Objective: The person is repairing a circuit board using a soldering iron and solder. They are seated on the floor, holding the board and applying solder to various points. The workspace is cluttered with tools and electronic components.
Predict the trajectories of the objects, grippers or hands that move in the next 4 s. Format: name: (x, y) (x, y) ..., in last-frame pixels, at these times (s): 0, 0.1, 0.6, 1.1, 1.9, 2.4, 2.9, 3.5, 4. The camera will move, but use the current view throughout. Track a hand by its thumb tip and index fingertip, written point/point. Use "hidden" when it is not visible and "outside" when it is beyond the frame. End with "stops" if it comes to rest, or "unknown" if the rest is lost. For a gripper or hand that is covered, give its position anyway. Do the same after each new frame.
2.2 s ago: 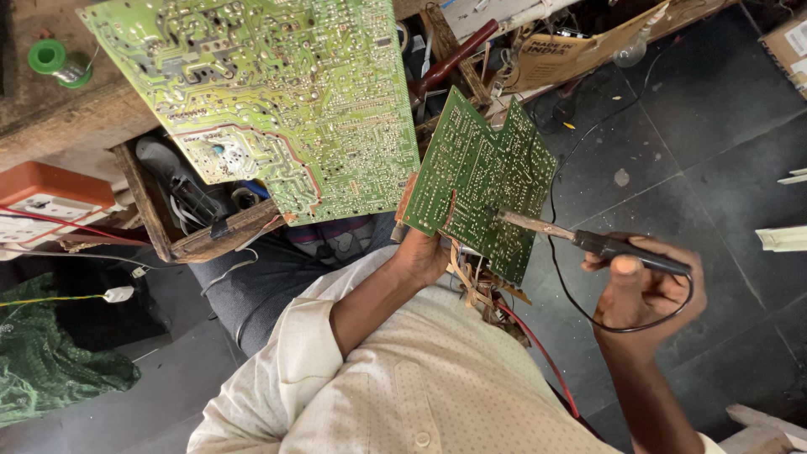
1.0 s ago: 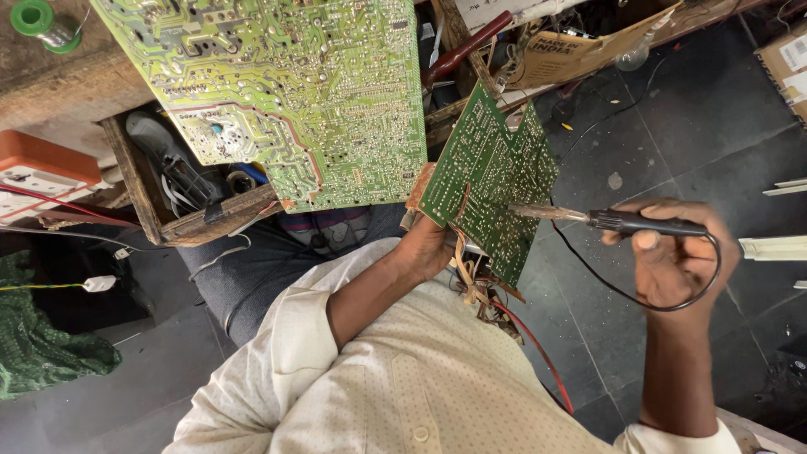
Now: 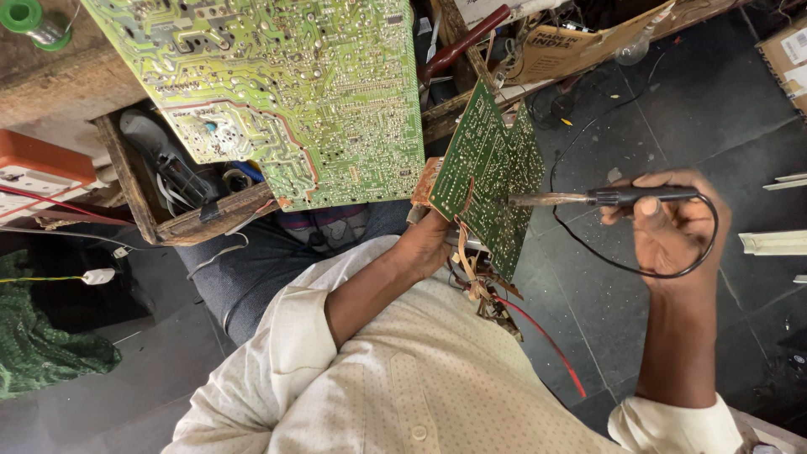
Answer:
small dark green circuit board: (488, 183) (487, 183) (489, 185) (497, 197) (521, 205) (545, 184) (556, 175) (563, 174) (479, 188)
black-handled soldering iron: (600, 197) (600, 194) (596, 187) (673, 87) outside outside outside hidden hidden
left hand: (463, 197)/(474, 192) (461, 197)/(472, 184) (468, 201)/(477, 185) (475, 203)/(493, 190) (501, 206)/(508, 208) (521, 199)/(519, 204) (526, 195)/(526, 200) (533, 201)/(530, 204) (515, 210)/(514, 203)
right hand: (644, 204)/(641, 195) (644, 200)/(640, 192) (637, 186)/(629, 179) (710, 105)/(705, 102) outside outside outside (616, 169)/(600, 189) (478, 170)/(483, 168)

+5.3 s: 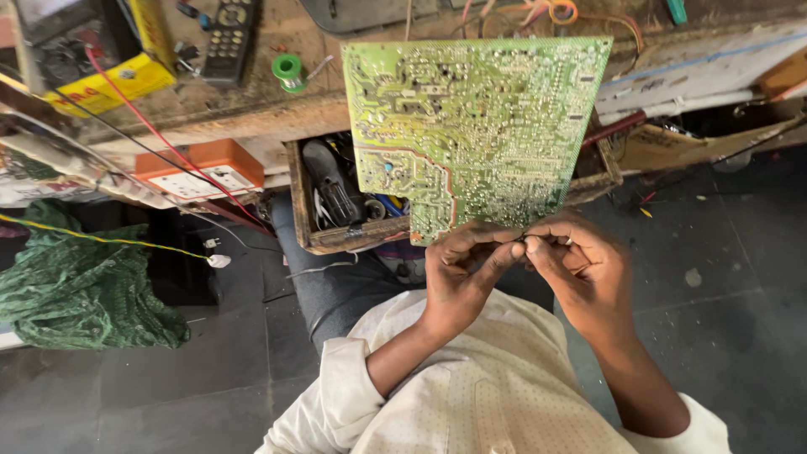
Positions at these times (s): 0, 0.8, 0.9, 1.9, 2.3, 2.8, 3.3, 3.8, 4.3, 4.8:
tiny black electronic component: (523, 238) (535, 257) (535, 256) (532, 250) (537, 258) (531, 263) (534, 260) (539, 257) (542, 263) (544, 267)
left hand: (515, 253)/(516, 237) (525, 263)/(526, 249) (525, 264)/(525, 250) (523, 258)/(528, 249) (529, 264)/(531, 254) (525, 267)/(536, 255) (526, 267)/(533, 260) (529, 267)/(527, 259) (531, 275)/(531, 260) (524, 276)/(533, 262)
right hand: (532, 245)/(530, 235) (538, 261)/(538, 258) (538, 262)/(542, 256) (540, 258)/(542, 243) (543, 260)/(550, 246) (538, 268)/(543, 254) (545, 268)/(545, 251) (552, 263)/(550, 248) (555, 267)/(548, 263) (558, 268)/(549, 266)

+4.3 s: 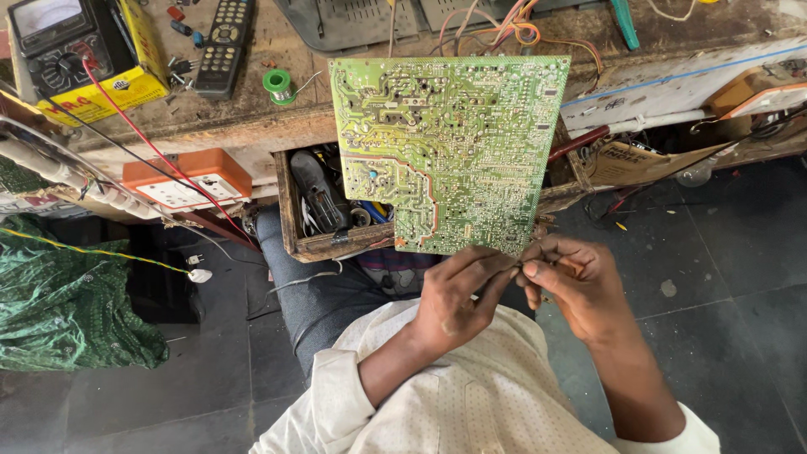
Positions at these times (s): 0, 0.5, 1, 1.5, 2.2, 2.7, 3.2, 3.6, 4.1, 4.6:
small yellow flux tin: hidden hidden hidden hidden hidden hidden (711, 26) (504, 197) (486, 205) (487, 202)
tiny black electronic component: (520, 264) (521, 267) (524, 267) (523, 265) hidden hidden (458, 196) (481, 197) stops
left hand: (509, 274)/(509, 259) (503, 276)/(510, 261) (495, 283)/(517, 261) (500, 283)/(516, 263) (504, 246)/(503, 237) (447, 228)/(440, 227) (456, 204)/(455, 190) (476, 205)/(467, 190) stops
right hand: (532, 268)/(525, 265) (535, 269)/(527, 268) (536, 271)/(530, 266) (531, 276)/(532, 268) (610, 209)/(603, 215) (696, 5)/outside (685, 125)/(767, 58) (508, 233)/(555, 154) (493, 239)/(533, 162) (493, 238)/(535, 163)

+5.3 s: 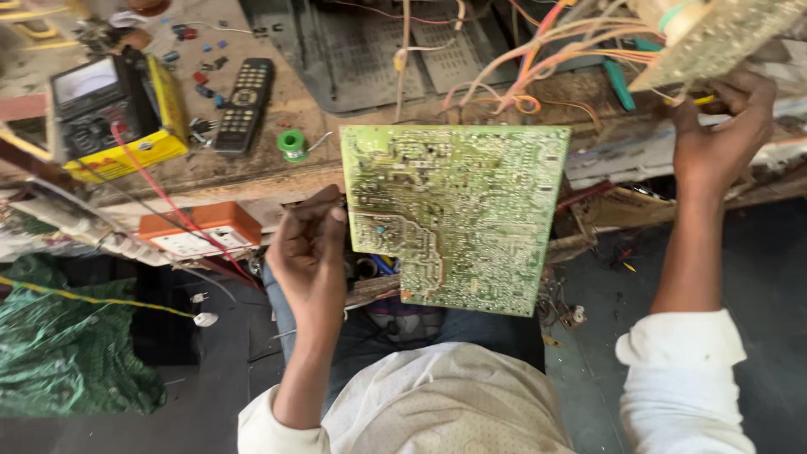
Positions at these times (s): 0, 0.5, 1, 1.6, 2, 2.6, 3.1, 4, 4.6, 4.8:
large green and brown circuit board: (454, 212) (474, 202) (476, 224) (553, 260) (538, 281) (510, 289) (499, 282) (415, 262) (395, 266) (393, 238)
small yellow flux tin: (701, 97) hidden hidden (664, 108) stops
tiny black electronic component: (343, 204) hidden hidden hidden hidden hidden hidden (543, 348) (441, 364) (421, 351)
left hand: (340, 213)/(336, 207) (347, 206)/(345, 207) (368, 264)/(359, 256) (621, 452)/(655, 428) (483, 269)/(484, 254) (452, 162)/(454, 155) (467, 149)/(470, 148) (538, 358)/(531, 347) (431, 364)/(430, 353) (408, 352)/(410, 345)

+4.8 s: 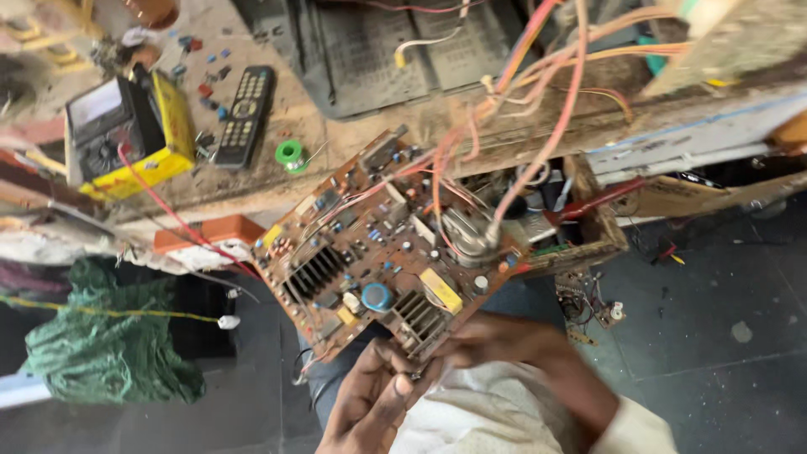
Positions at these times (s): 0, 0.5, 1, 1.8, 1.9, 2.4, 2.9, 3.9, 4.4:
large green and brown circuit board: (388, 252) (377, 239) (373, 242) (372, 229) (373, 231) (378, 228) (375, 232) (379, 229) (372, 210)
red-handled paintbrush: (583, 207) (571, 213) (563, 218) (517, 123) (487, 130) (513, 122) (529, 148) (562, 154) (520, 214)
tiny black electronic component: (415, 376) (404, 347) hidden hidden hidden hidden hidden hidden hidden
left hand: (401, 377)/(403, 369) (395, 353)/(399, 343) (391, 349)/(396, 341) (387, 336)/(393, 329) (387, 334)/(392, 329) (386, 332)/(391, 326) (385, 333)/(391, 327) (389, 334)/(394, 329) (428, 344)/(426, 335)
right hand: (460, 365)/(428, 352) (467, 186)/(469, 167) (595, 232)/(572, 208) (574, 76)/(565, 89) (557, 67)/(548, 85) (596, 61)/(591, 70) (560, 59)/(560, 69) (650, 118)/(629, 131) (550, 225)/(552, 215)

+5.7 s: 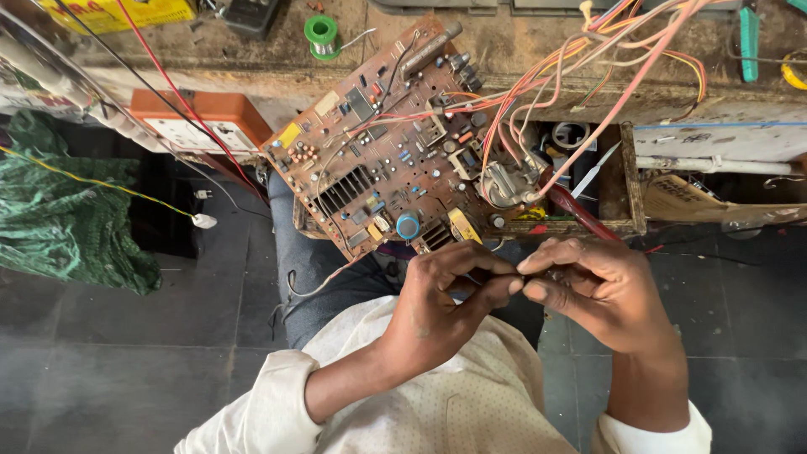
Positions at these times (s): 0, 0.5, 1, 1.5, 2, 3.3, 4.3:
left hand: (514, 285)/(515, 273) (507, 294)/(503, 278) (468, 283)/(490, 246) (464, 274)/(487, 238) (465, 269)/(486, 236) (462, 261)/(484, 227) (463, 260)/(487, 227)
right hand: (533, 289)/(530, 268) (550, 121)/(553, 109) (518, 115)/(531, 114) (522, 113)/(525, 114) (505, 125)/(511, 116) (535, 119)/(528, 109) (519, 127)/(519, 110)

